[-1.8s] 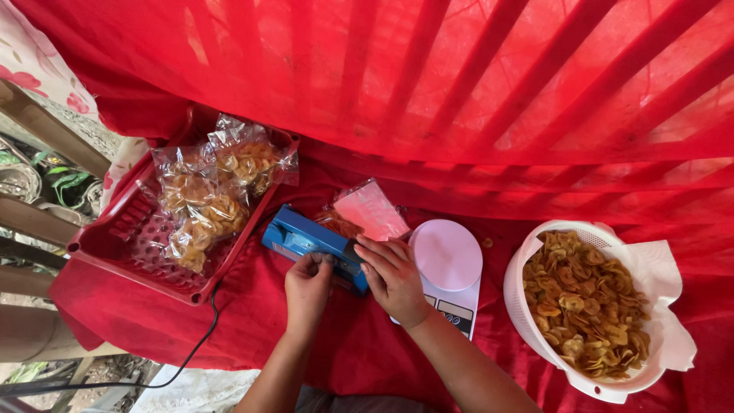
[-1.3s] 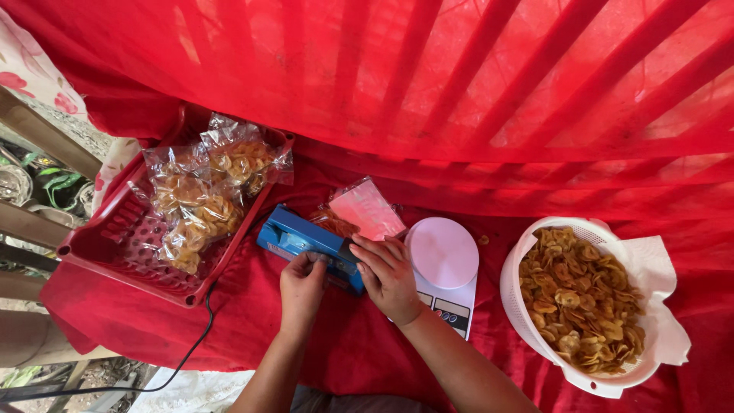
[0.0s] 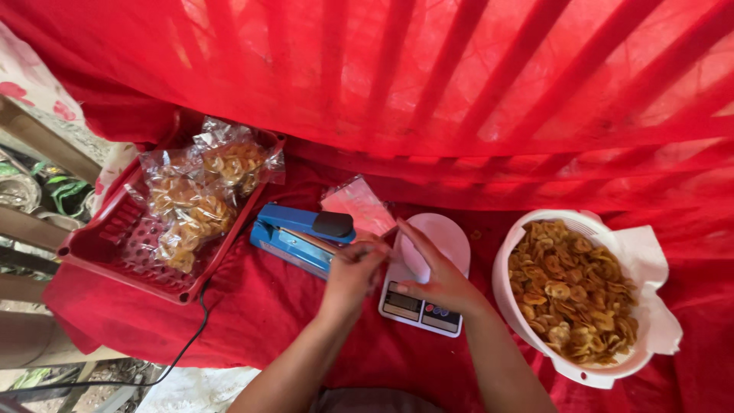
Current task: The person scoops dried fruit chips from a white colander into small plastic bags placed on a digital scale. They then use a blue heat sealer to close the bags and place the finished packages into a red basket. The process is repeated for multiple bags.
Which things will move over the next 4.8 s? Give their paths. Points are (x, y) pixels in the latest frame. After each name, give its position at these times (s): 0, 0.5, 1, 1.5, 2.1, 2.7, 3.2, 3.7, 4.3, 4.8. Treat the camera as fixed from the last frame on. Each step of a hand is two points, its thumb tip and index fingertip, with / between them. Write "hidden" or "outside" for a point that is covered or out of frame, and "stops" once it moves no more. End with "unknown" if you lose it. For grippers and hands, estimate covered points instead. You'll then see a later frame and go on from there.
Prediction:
clear bag of fruit chips: (369, 243) (456, 269) (448, 266) (426, 269) (442, 258) (436, 256) (337, 194) (247, 174) stops
left hand: (379, 250)/(384, 255) (441, 257)/(436, 231) (438, 258)/(442, 243) (402, 233)/(419, 241) (418, 235)/(425, 231) (427, 256)/(429, 243) (303, 184)/(316, 178) (225, 159)/(193, 130) (393, 240)/(400, 223) (379, 216)/(376, 206)
right hand: (395, 287)/(400, 224) (454, 271)/(444, 248) (449, 266)/(437, 252) (452, 251)/(430, 250) (470, 244)/(447, 238) (443, 258)/(439, 243) (476, 261)/(465, 235) (562, 252)/(559, 235) (410, 243)/(398, 231) (375, 232)/(372, 203)

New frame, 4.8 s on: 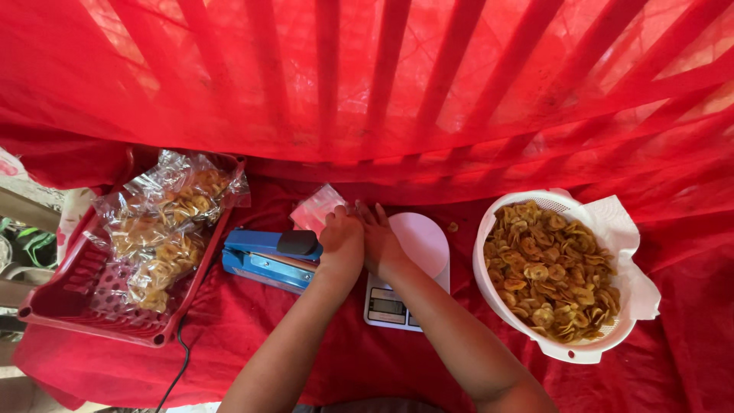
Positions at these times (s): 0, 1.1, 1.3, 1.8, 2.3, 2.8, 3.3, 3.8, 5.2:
small clear plastic bag: (325, 215) (446, 227) (444, 227) (453, 234) (505, 242) (491, 242) (468, 240) (474, 250) (471, 248)
pinch of fruit chips: hidden hidden hidden hidden hidden hidden (560, 276) (479, 233) hidden
left hand: (351, 225)/(347, 215) (432, 233)/(429, 238) (448, 239)/(440, 245) (447, 247)/(439, 246) (497, 251)/(483, 229) (480, 244)/(498, 229) (459, 238)/(468, 238) (470, 253)/(486, 228) (470, 252)/(480, 224)
right hand: (348, 242)/(342, 213) (519, 231)/(529, 217) (442, 261)/(464, 238) (469, 259)/(478, 248) (517, 248)/(520, 238) (523, 263)/(521, 241) (561, 275)/(562, 269) (482, 246)/(488, 240) (545, 244)/(545, 231)

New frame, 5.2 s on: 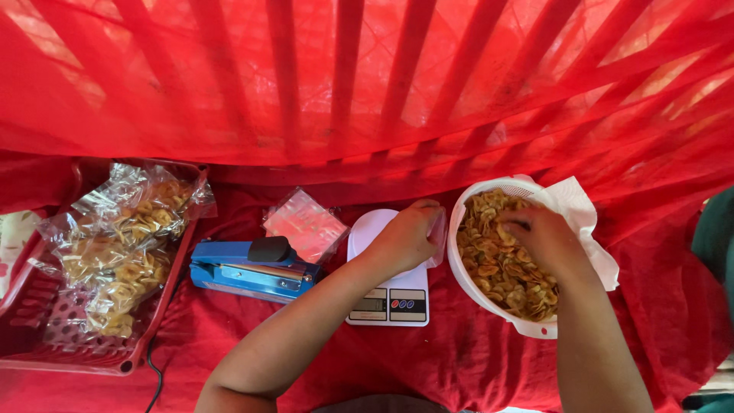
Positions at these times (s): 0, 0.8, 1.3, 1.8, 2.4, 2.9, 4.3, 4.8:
small clear plastic bag: (435, 237) (432, 233) (432, 239) (413, 224) (429, 236) (427, 233) (416, 228) (422, 233)
pinch of fruit chips: (502, 227) (444, 235) hidden hidden hidden hidden hidden hidden
pinch of fruit chips: hidden hidden hidden hidden (488, 208) (431, 223) hidden hidden
left hand: (434, 241)/(440, 213) (433, 238)/(438, 214) (431, 243)/(439, 216) (417, 230)/(411, 219) (431, 239)/(434, 217) (430, 235)/(427, 219) (414, 233)/(416, 210) (421, 236)/(424, 215)
right hand: (503, 226)/(502, 214) (439, 225)/(433, 221) (431, 213)/(432, 206) (504, 225)/(505, 209) (500, 207)/(496, 200) (430, 220)/(434, 214) (527, 234)/(519, 227) (497, 214)/(489, 207)

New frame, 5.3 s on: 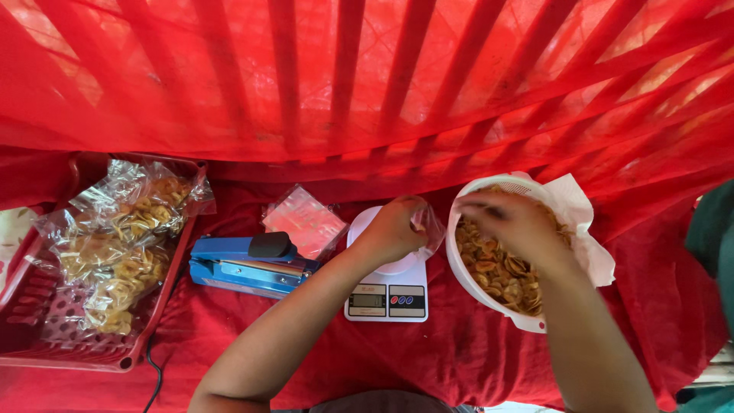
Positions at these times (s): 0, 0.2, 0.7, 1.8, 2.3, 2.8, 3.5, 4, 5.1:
pinch of fruit chips: hidden hidden (502, 241) (461, 225) hidden hidden hidden hidden hidden
pinch of fruit chips: hidden hidden hidden hidden hidden (490, 218) (440, 222) hidden hidden
left hand: (426, 236)/(428, 214) (422, 238)/(424, 224) (433, 241)/(432, 226) (446, 236)/(444, 222) (430, 232)/(434, 209) (441, 236)/(444, 211) (444, 233)/(443, 213) (422, 228)/(421, 212) (429, 227)/(431, 198)
right hand: (469, 214)/(463, 207) (514, 244)/(516, 232) (497, 244)/(507, 242) (468, 224)/(468, 215) (497, 240)/(492, 227) (499, 213)/(489, 207) (441, 220)/(444, 207) (517, 252)/(517, 245) (501, 246)/(498, 233)

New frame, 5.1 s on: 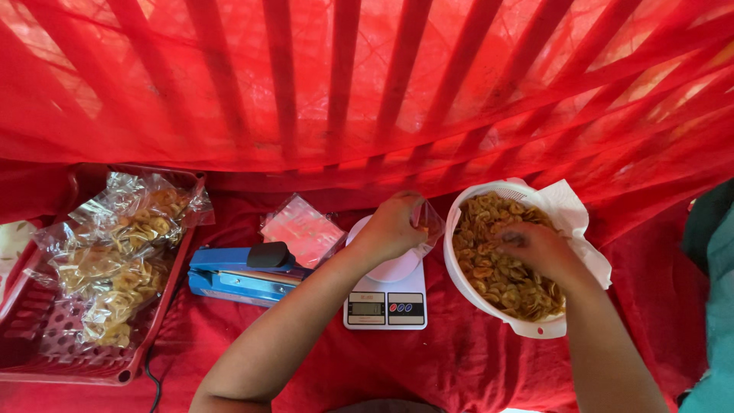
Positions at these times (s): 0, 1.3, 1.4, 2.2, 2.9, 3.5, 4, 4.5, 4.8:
small clear plastic bag: (427, 227) (421, 228) (424, 235) (411, 219) (423, 227) stops
pinch of fruit chips: hidden hidden hidden hidden hidden hidden (522, 243) (511, 226) (513, 223)
left hand: (425, 233)/(426, 205) (416, 233)/(419, 199) (419, 241)/(421, 221) (407, 232)/(407, 220) (418, 235)/(415, 221) (422, 241)/(422, 222) (423, 242)/(425, 219) (420, 238)/(420, 214) (418, 238)/(420, 217)
right hand: (496, 251)/(493, 239) (488, 243)/(490, 236) (491, 232)/(492, 225) (491, 258)/(518, 230) (521, 240)/(514, 232) (509, 257)/(521, 249) (530, 250)/(519, 233) (527, 227)/(521, 218) (526, 225)/(524, 215)

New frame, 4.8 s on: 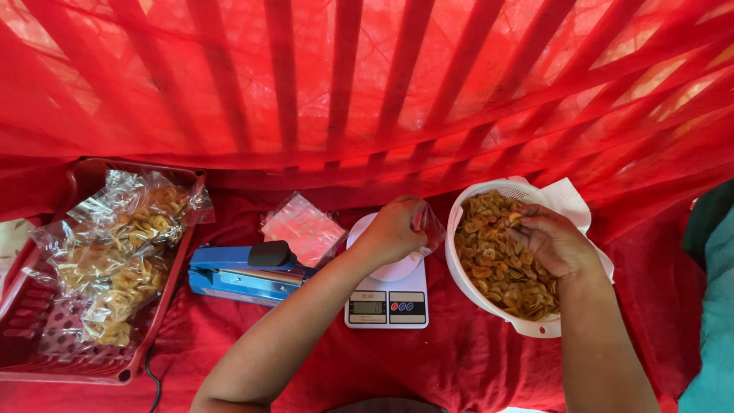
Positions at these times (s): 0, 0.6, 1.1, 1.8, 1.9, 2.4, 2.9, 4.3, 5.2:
pinch of fruit chips: (514, 219) (510, 227) (466, 230) hidden hidden hidden hidden hidden hidden
pinch of fruit chips: hidden hidden hidden hidden hidden hidden (500, 237) (451, 220) hidden
left hand: (420, 236)/(421, 214) (422, 237)/(418, 222) (436, 246)/(434, 231) (420, 237)/(419, 222) (423, 239)/(425, 213) (422, 240)/(424, 213) (419, 239)/(421, 221) (441, 243)/(438, 226) (432, 246)/(430, 234)
right hand: (527, 220)/(525, 211) (526, 225)/(520, 221) (467, 226)/(464, 213) (512, 249)/(508, 239) (512, 251)/(508, 240) (510, 253)/(512, 239) (505, 239)/(508, 234) (457, 213)/(454, 204) (492, 222)/(488, 212)

